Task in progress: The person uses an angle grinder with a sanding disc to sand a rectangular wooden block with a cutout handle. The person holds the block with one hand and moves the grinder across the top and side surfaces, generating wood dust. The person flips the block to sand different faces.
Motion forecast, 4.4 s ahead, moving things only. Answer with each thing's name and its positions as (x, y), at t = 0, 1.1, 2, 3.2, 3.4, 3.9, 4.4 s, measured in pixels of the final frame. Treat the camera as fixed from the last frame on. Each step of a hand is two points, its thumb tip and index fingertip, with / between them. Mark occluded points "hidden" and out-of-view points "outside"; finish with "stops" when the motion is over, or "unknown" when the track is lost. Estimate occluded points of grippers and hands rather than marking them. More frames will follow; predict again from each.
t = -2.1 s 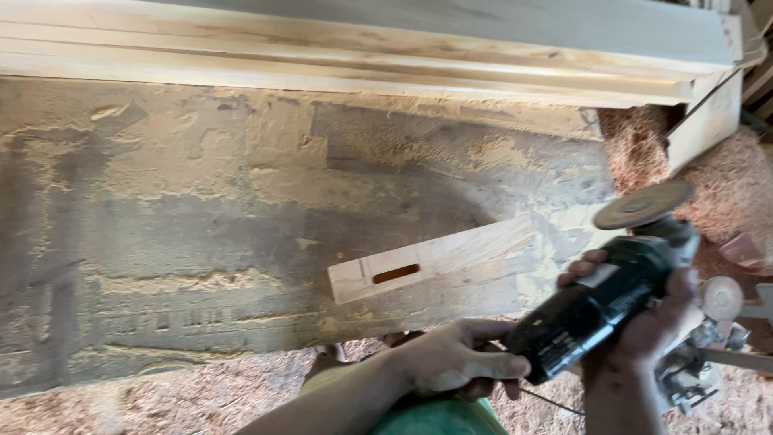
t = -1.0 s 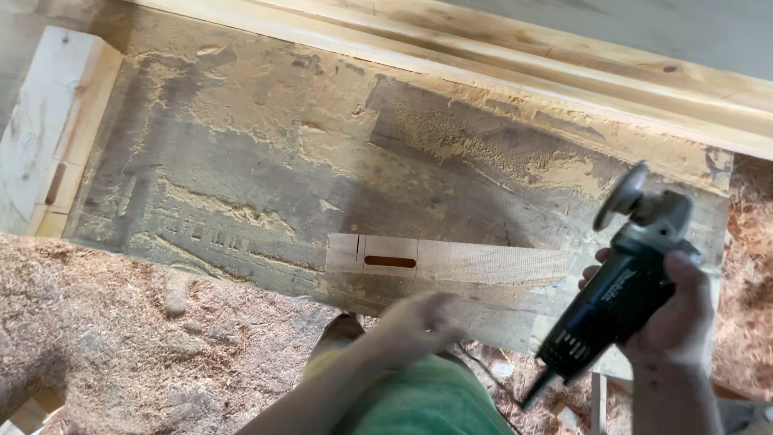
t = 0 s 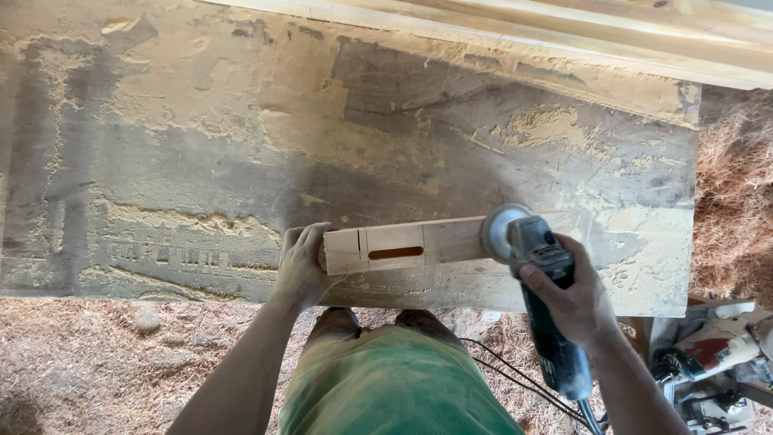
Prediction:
dark green angle grinder with sanding disc: (546, 290) (418, 284) (381, 289) (421, 284) (445, 283) (502, 283) (559, 277)
wooden block with slot cutouts: (447, 240) (447, 238) (443, 241) (444, 235) (449, 234) (442, 239) (461, 233)
right hand: (525, 273)/(547, 243) (390, 290)/(421, 244) (350, 305)/(385, 254) (392, 294)/(425, 245) (419, 293)/(449, 248) (478, 285)/(505, 248) (540, 273)/(558, 245)

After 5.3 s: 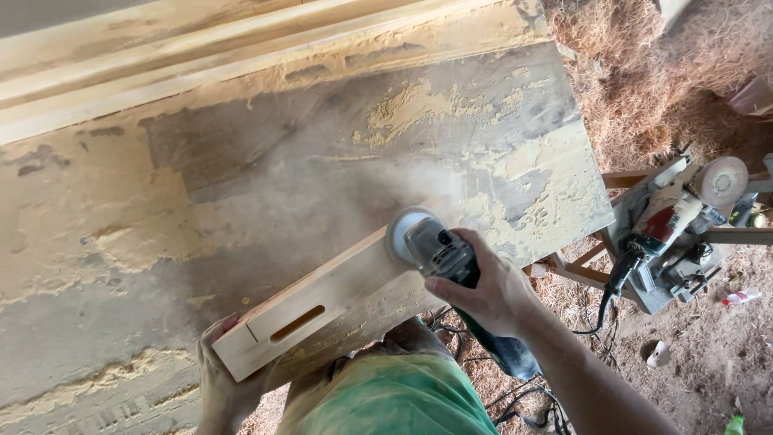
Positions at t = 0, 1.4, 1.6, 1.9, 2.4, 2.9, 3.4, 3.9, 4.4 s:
dark green angle grinder with sanding disc: (457, 273) (445, 278) (426, 286) (399, 296) (369, 310) (449, 270) (479, 256) (337, 323) (268, 366)
wooden block with slot cutouts: (338, 286) (338, 282) (340, 276) (336, 278) (341, 271) (338, 273) (337, 272) (349, 261) (349, 266)
right hand: (427, 285)/(454, 238) (417, 283)/(445, 239) (395, 293)/(423, 249) (369, 308)/(398, 258) (342, 337)/(368, 271) (419, 282)/(448, 235) (458, 236)/(477, 218) (305, 346)/(340, 280) (243, 408)/(269, 322)

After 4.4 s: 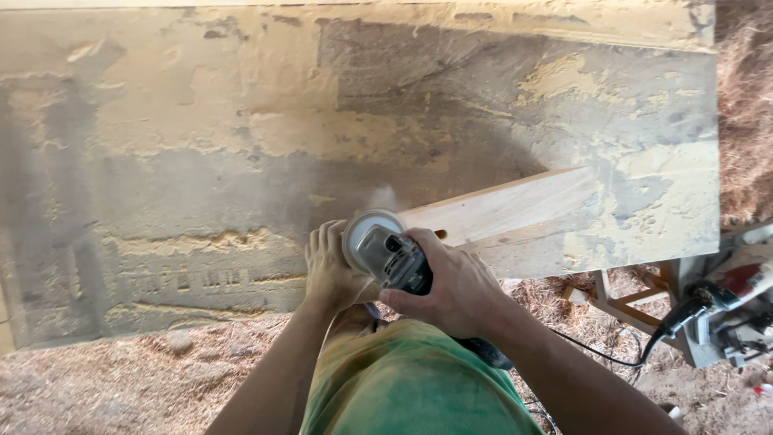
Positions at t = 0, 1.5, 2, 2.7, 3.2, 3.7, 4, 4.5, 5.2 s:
dark green angle grinder with sanding disc: (408, 273) (645, 250) (586, 233) (476, 247) (428, 252) (450, 246) (482, 240) (538, 232) (611, 231)
wooden block with slot cutouts: (473, 217) (498, 202) (498, 214) (495, 207) (490, 212) (495, 211) (497, 206) (496, 213) (482, 211)
left hand: (378, 269)/(352, 222) (416, 264)/(375, 197) (405, 277)/(374, 198) (392, 273)/(372, 198) (392, 274)/(370, 199) (389, 276)/(372, 200) (392, 274)/(374, 199) (398, 270)/(378, 199) (392, 264)/(374, 195)
right hand: (387, 299)/(410, 238) (632, 238)/(638, 209) (562, 223)/(585, 195) (447, 256)/(477, 216) (398, 268)/(432, 222) (421, 262)/(450, 215) (454, 252)/(486, 211) (512, 235)/(540, 204) (591, 210)/(614, 194)

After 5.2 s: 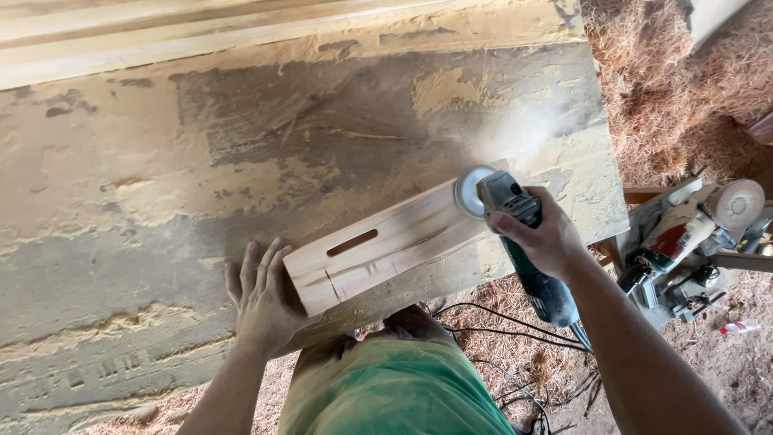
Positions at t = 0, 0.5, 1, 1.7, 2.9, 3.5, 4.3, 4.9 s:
dark green angle grinder with sanding disc: (522, 236) (413, 253) (503, 228) (537, 216) (430, 271) (359, 305) (384, 299) (363, 317)
wooden block with slot cutouts: (401, 237) (405, 230) (394, 243) (389, 249) (418, 227) (403, 234) stops
left hand: (320, 310)/(285, 245) (339, 309)/(283, 242) (309, 301)/(284, 249) (310, 296)/(280, 251) (328, 307)/(289, 241) (324, 312)/(279, 240) (319, 308)/(281, 245) (326, 319)/(276, 245)
right hand: (494, 221)/(522, 197) (390, 272)/(418, 237) (479, 235)/(504, 201) (512, 207)/(535, 189) (403, 285)/(429, 244) (329, 328)/(357, 271) (353, 315)/(387, 264) (338, 344)/(363, 284)

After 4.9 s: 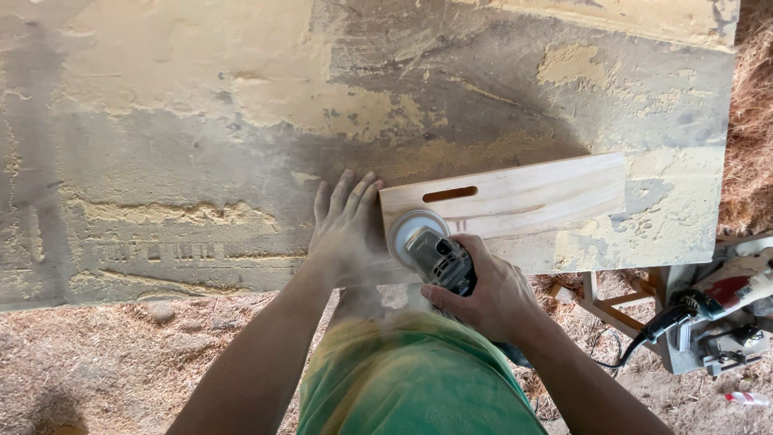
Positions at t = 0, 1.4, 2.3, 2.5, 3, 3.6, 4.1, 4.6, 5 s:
dark green angle grinder with sanding disc: (452, 273) (522, 251) (608, 245) (626, 249) (639, 243) (638, 249) (598, 243) (513, 246) (452, 266)
wooden block with slot cutouts: (505, 203) (507, 200) (505, 201) (500, 202) (482, 209) (478, 212) (488, 205) (516, 197) (519, 194)
left hand: (403, 267)/(371, 180) (394, 258)/(379, 182) (412, 253)/(399, 173) (410, 254)/(394, 177) (404, 259)/(390, 183) (398, 261)/(388, 184) (409, 258)/(388, 181) (396, 257)/(387, 175) (412, 260)/(383, 173)
right hand: (425, 291)/(453, 241) (494, 251)/(525, 229) (590, 236)/(611, 223) (617, 232)/(633, 223) (622, 229)/(642, 222) (627, 235)/(642, 228) (582, 234)/(600, 223) (490, 251)/(518, 221) (428, 280)/(460, 233)

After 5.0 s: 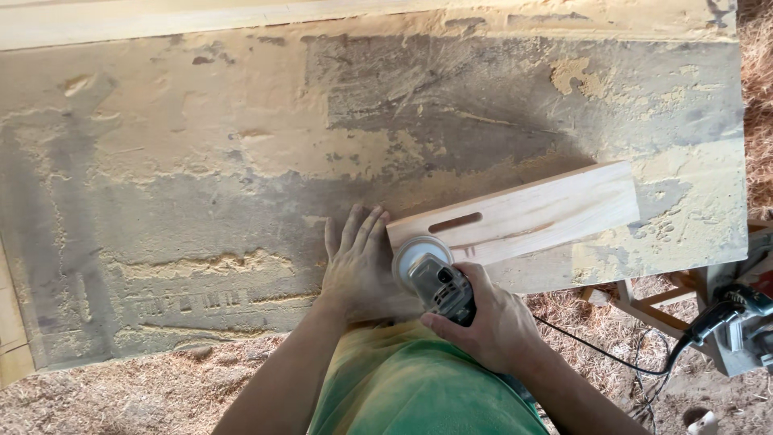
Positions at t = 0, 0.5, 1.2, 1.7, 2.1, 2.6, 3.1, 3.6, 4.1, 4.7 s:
dark green angle grinder with sanding disc: (452, 301) (441, 277) (548, 250) (626, 254) (568, 267) (587, 282) (547, 283) (502, 274) (489, 271) (601, 267)
wooden block with slot cutouts: (516, 220) (512, 222) (498, 226) (493, 219) (499, 213) (506, 213) (524, 193) (522, 194) (520, 191) (514, 199)
left hand: (415, 295)/(380, 211) (399, 288)/(383, 214) (429, 300)/(399, 207) (425, 274)/(415, 199) (434, 274)/(423, 189) (412, 268)/(406, 191) (410, 261)/(410, 170) (409, 262)/(407, 167) (408, 259)/(408, 165) (402, 263)/(409, 171)
right hand: (426, 319)/(459, 266) (414, 299)/(448, 246) (521, 248)/(553, 222) (614, 231)/(636, 224) (546, 264)/(575, 243) (568, 288)/(588, 249) (515, 299)/(548, 244) (470, 290)/(506, 235) (460, 287)/(496, 234) (577, 261)/(606, 235)

